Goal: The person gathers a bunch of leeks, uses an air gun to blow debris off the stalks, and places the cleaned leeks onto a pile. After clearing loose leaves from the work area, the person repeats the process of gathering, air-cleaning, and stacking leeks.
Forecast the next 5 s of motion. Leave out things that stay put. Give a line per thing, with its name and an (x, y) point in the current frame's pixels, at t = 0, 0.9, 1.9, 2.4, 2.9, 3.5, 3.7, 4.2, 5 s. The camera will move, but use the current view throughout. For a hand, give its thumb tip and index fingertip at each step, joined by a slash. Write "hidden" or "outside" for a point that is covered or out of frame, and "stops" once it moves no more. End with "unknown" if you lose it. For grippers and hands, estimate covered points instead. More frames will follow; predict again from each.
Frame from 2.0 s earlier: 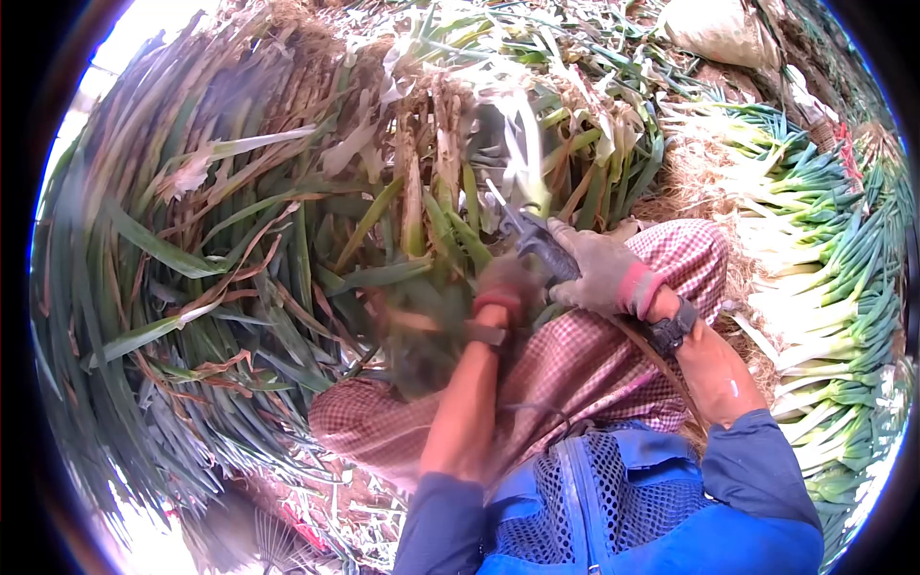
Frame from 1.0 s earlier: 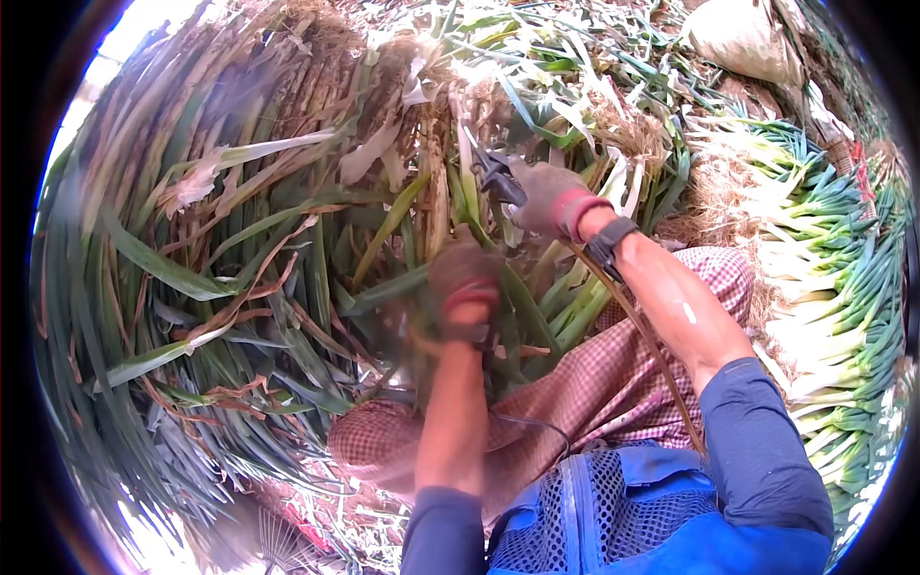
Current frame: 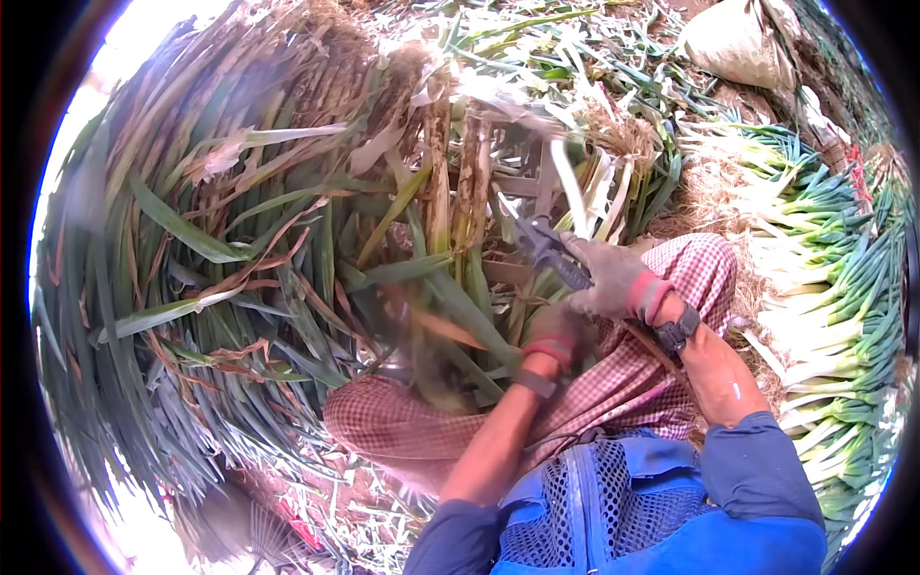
black air gun with hose: (548, 249) (524, 230) (559, 256) (523, 279) (491, 292) (464, 188) (490, 212) (556, 273) (556, 306)
leek: (572, 198) (588, 208) hidden hidden hidden hidden hidden hidden hidden
small bunch of leeks: (470, 194) (471, 202) (540, 194) (595, 212) stops
leek: (438, 194) (438, 194) (438, 194) (438, 194) (433, 228) (436, 220) (442, 221) (480, 165) (469, 191)
left hand: (595, 319)/(582, 299) (494, 278)/(467, 266) (531, 286)/(516, 271) (430, 283)/(422, 277) (444, 284)/(427, 278) (447, 265)/(426, 265) (461, 276)/(441, 278) (482, 221)/(464, 218) (476, 249)/(466, 252)
right hand: (572, 297)/(568, 230) (541, 271)/(542, 217) (578, 300)/(571, 236) (551, 325)/(548, 256) (517, 327)/(508, 272) (478, 218)/(483, 180) (503, 247)/(507, 197) (577, 323)/(578, 246) (574, 354)/(569, 286)

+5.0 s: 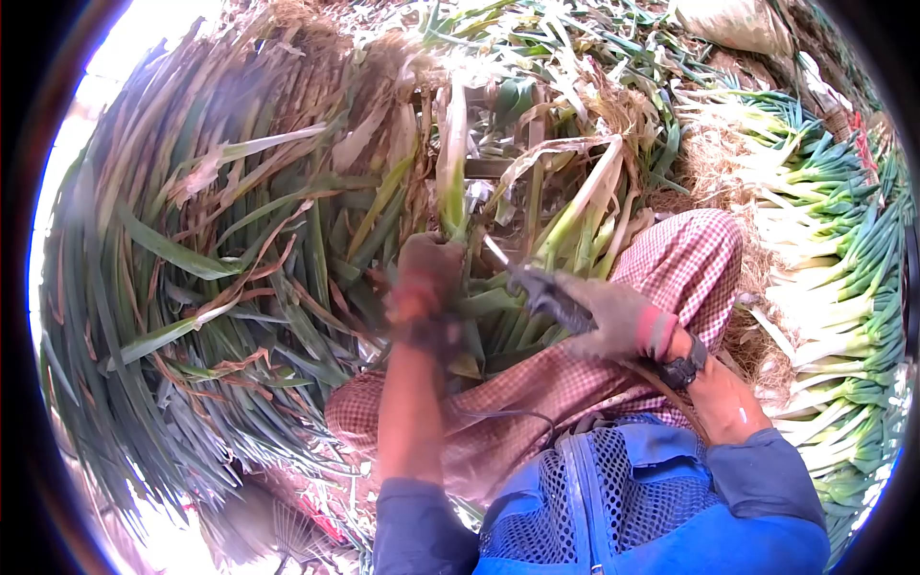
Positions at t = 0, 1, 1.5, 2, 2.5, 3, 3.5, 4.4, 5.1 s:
black air gun with hose: (548, 295) (544, 275) (545, 321) (549, 301) (540, 316) (532, 263) (496, 166) (532, 254) (495, 225)
leek: (453, 180) (459, 183) (459, 183) (459, 183) (462, 192) (456, 186) (468, 189) (460, 201) hidden
loose green leaf: hidden (440, 186) (427, 163) (364, 25) hidden hidden hidden hidden hidden
left hand: (463, 239)/(455, 242) (477, 265)/(437, 237) (426, 178)/(435, 176) (453, 248)/(435, 238) (456, 273)/(444, 257) (456, 271)/(453, 258) (483, 282)/(465, 251) (493, 262)/(475, 242) (469, 255)/(469, 254)
right hand: (568, 344)/(562, 272) (553, 329)/(562, 254) (572, 376)/(561, 294) (565, 356)/(565, 281) (559, 360)/(551, 290) (551, 312)/(547, 242) (509, 201)/(514, 164) (554, 305)/(548, 235) (511, 265)/(512, 215)

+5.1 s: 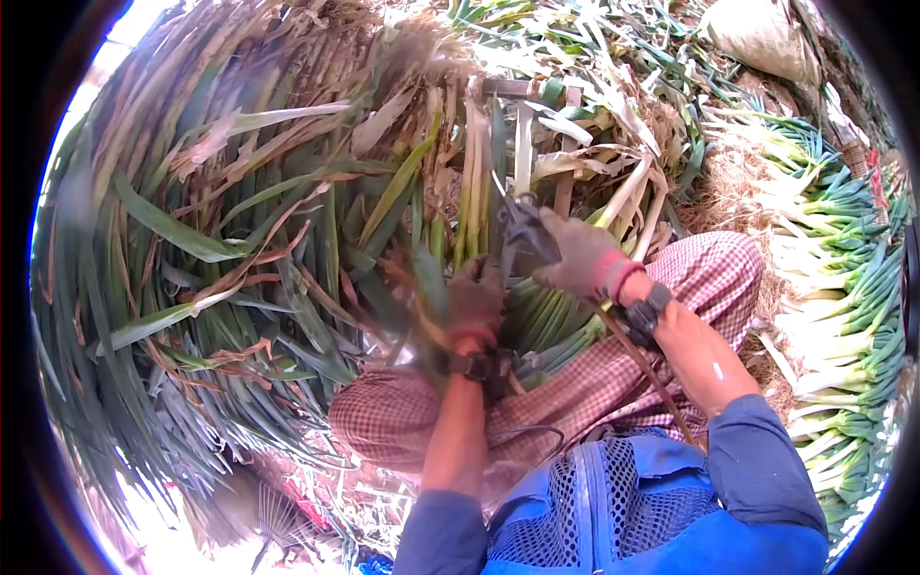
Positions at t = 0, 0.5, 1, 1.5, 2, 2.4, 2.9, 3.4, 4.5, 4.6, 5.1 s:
black air gun with hose: (528, 229) (504, 156) (508, 151) (527, 184) (561, 268) (563, 261) (554, 301) (541, 198) (610, 296) (625, 296) (560, 249)
small bunch of leeks: (473, 194) (473, 184) (474, 178) (475, 180) (484, 200) (494, 206) (494, 207) (496, 208) (496, 170) (521, 191) (644, 242)
left hand: (496, 257)/(494, 256) (483, 247)/(452, 228) (482, 239)/(450, 228) (480, 243)/(455, 239) (486, 270)/(450, 244) (506, 273)/(468, 244) (497, 273)/(449, 245) (505, 271)/(480, 265) (508, 240)/(500, 227) (530, 249)/(516, 229) (583, 300)/(577, 292)
right hand: (541, 273)/(545, 220) (519, 190)/(524, 147) (525, 186)/(528, 145) (543, 221)/(543, 170) (586, 311)/(578, 244) (585, 308)/(588, 238) (571, 339)/(566, 277) (553, 230)/(559, 192) (620, 359)/(618, 280) (638, 358)/(626, 273) (577, 303)/(579, 231)

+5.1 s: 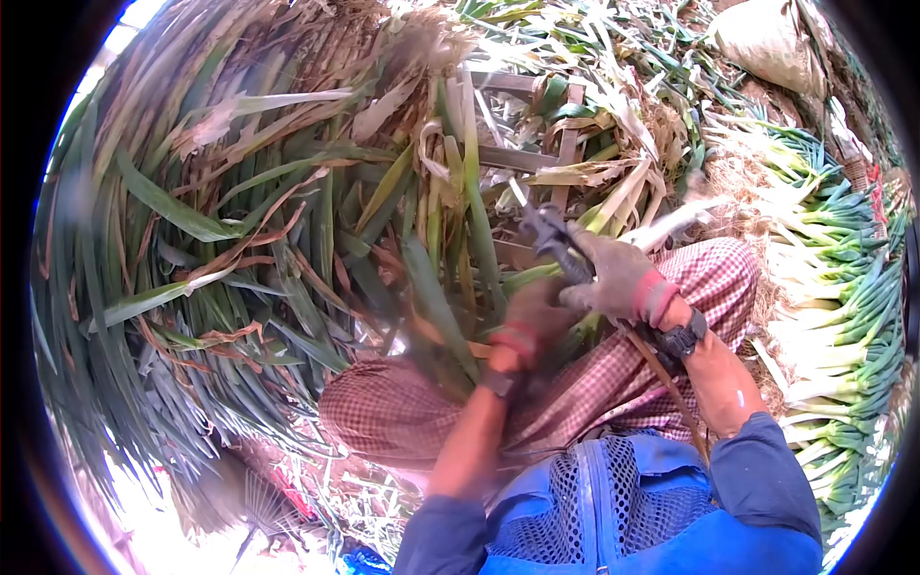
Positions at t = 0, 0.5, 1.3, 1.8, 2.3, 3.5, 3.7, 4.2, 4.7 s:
black air gun with hose: (555, 241) (547, 260) (584, 228) (490, 254) (472, 167) (510, 249) (512, 226) (533, 252) (485, 268)
leek: (471, 158) (461, 150) (370, 1) hidden hidden hidden hidden hidden hidden
leek: hidden hidden hidden (426, 155) (413, 141) (431, 164) (441, 176) (483, 180) (542, 188)
leek: hidden hidden hidden hidden hidden (424, 164) (424, 164) (424, 164) (418, 187)
left hand: (576, 295)/(570, 286) (475, 209)/(444, 196) outside (447, 261)/(444, 255) (447, 230)/(427, 216) (460, 253)/(448, 234) (465, 262)/(453, 246) (499, 272)/(489, 254) (417, 247)/(410, 244)
right hand: (570, 297)/(575, 225) (563, 308)/(567, 239) (583, 280)/(589, 226) (505, 295)/(500, 234) (485, 197)/(495, 160) (530, 287)/(529, 230) (522, 264)/(525, 203) (551, 309)/(554, 234) (512, 317)/(505, 247)

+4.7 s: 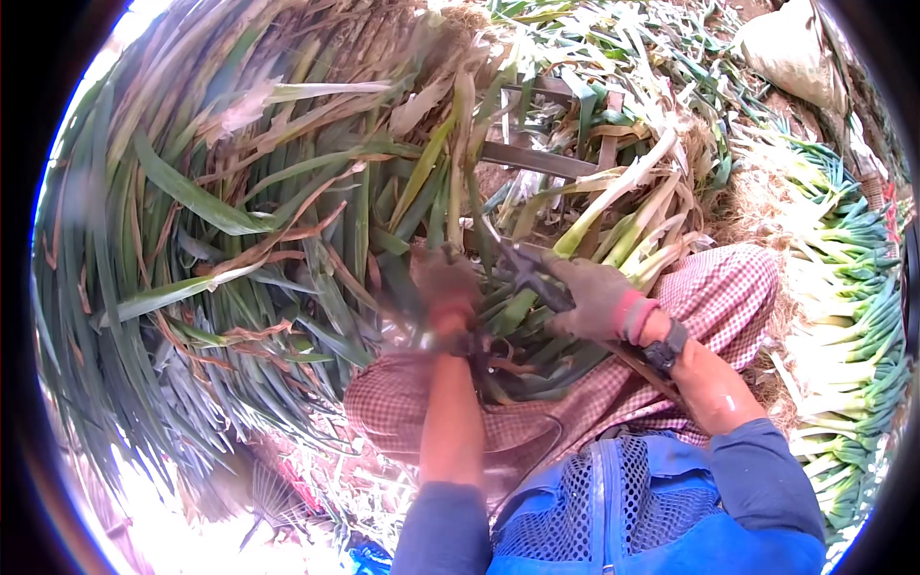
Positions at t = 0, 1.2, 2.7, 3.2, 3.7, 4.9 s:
black air gun with hose: (529, 275) (555, 306) (526, 197) (569, 285) (589, 288) (582, 225)
leek: (457, 187) (477, 202) (473, 220) (499, 208) (530, 208) (682, 240)
left hand: (455, 248)/(446, 245) (494, 267)/(476, 259) (490, 277)/(476, 262) (501, 282)/(494, 276) (520, 282)/(513, 268) (585, 330)/(578, 300)
right hand: (554, 325)/(549, 254) (575, 351)/(570, 282) (538, 233)/(541, 196) (588, 330)/(590, 254) (607, 337)/(608, 279) (592, 274)/(599, 202)

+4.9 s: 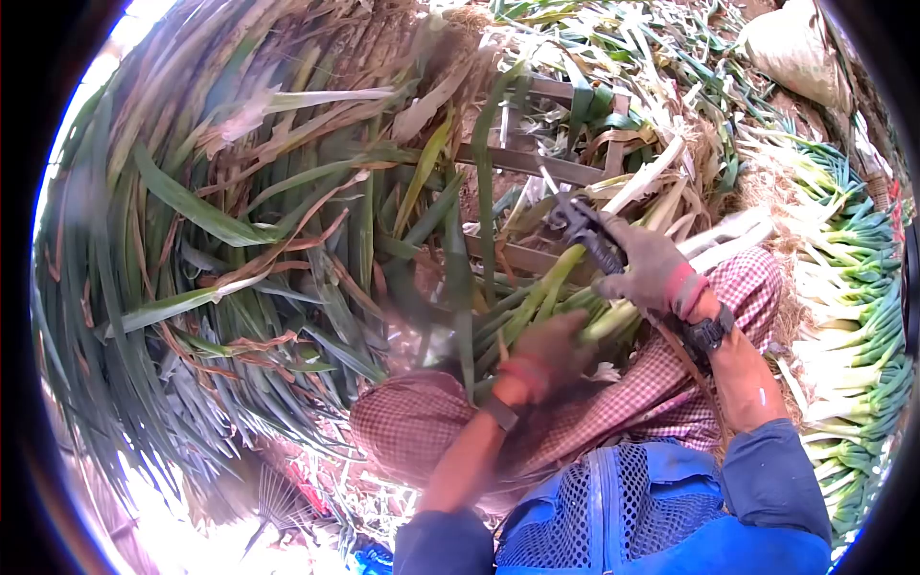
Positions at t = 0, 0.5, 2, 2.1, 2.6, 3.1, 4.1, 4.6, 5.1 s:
black air gun with hose: (589, 234) (579, 259) (518, 256) (515, 264) (518, 228) (497, 145) (546, 238) (517, 267) (516, 270)
leek: (690, 250) (644, 223) (644, 223) (644, 223) (644, 223) hidden hidden hidden hidden
leek: (424, 170) (430, 198) (469, 180) (467, 183) (465, 181) (464, 160) (632, 206) (622, 216) (622, 216)
leek: hidden hidden hidden hidden hidden hidden hidden (391, 194) (449, 188)
left hand: (592, 340)/(585, 309) (427, 279)/(382, 247) (433, 232)/(406, 216) (457, 240)/(439, 225) (491, 249)/(486, 240) (479, 221)/(450, 205) (519, 271)/(500, 260) (408, 246)/(401, 243) (460, 301)/(447, 300)
right hand: (599, 284)/(606, 211) (593, 309)/(600, 244) (526, 305)/(527, 247) (528, 302)/(528, 246) (525, 269)/(532, 220) (506, 177)/(515, 140) (551, 287)/(565, 212) (531, 319)/(540, 242) (535, 315)/(537, 247)

